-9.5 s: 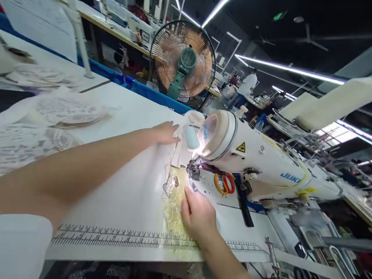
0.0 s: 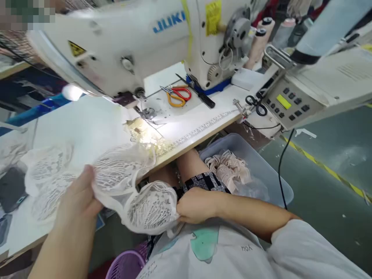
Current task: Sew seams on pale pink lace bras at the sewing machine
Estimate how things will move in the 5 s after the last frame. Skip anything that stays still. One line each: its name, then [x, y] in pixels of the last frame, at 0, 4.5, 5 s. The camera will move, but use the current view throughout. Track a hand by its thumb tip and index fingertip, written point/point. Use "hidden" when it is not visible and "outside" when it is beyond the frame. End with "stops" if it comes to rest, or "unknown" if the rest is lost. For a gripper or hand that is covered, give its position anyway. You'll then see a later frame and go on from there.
pale pink lace bra: [133, 190] [154, 161] [130, 154]
left hand: [96, 160]/[103, 156] [139, 134]/[142, 126] [138, 135]/[144, 138]

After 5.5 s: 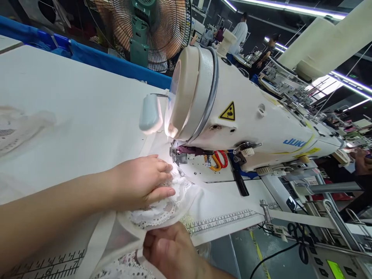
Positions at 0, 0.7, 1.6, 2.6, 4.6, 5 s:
pale pink lace bra: [145, 217] [133, 221] [128, 215] [114, 210] hidden [103, 185]
right hand: [152, 250]/[133, 208] [152, 224]/[130, 191] [160, 212]/[132, 192] [174, 193]/[173, 193] [170, 194]/[170, 189] [155, 234]/[153, 209]

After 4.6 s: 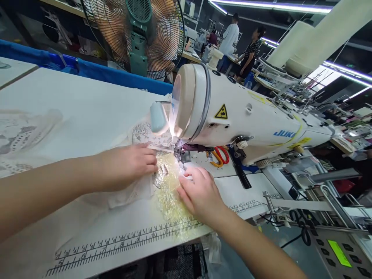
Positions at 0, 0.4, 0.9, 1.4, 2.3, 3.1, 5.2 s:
pale pink lace bra: hidden [123, 181] [136, 186] [153, 190] [156, 185] [160, 177] [162, 156]
right hand: [178, 188]/[178, 184] [168, 221]/[165, 200] [139, 228]/[147, 189] [176, 193]/[170, 193] [178, 185]/[176, 175] [192, 200]/[179, 189] [196, 200]/[180, 181]

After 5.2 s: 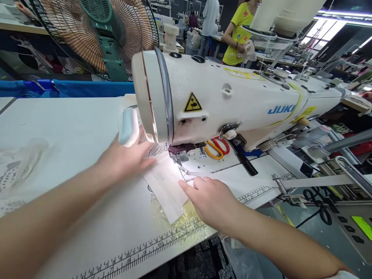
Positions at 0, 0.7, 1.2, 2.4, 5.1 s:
pale pink lace bra: [156, 163] [149, 149] [146, 142] [136, 124] [142, 121]
right hand: [199, 200]/[180, 184] [197, 195]/[181, 188] [191, 188]/[177, 175] [180, 190]/[172, 169] unknown

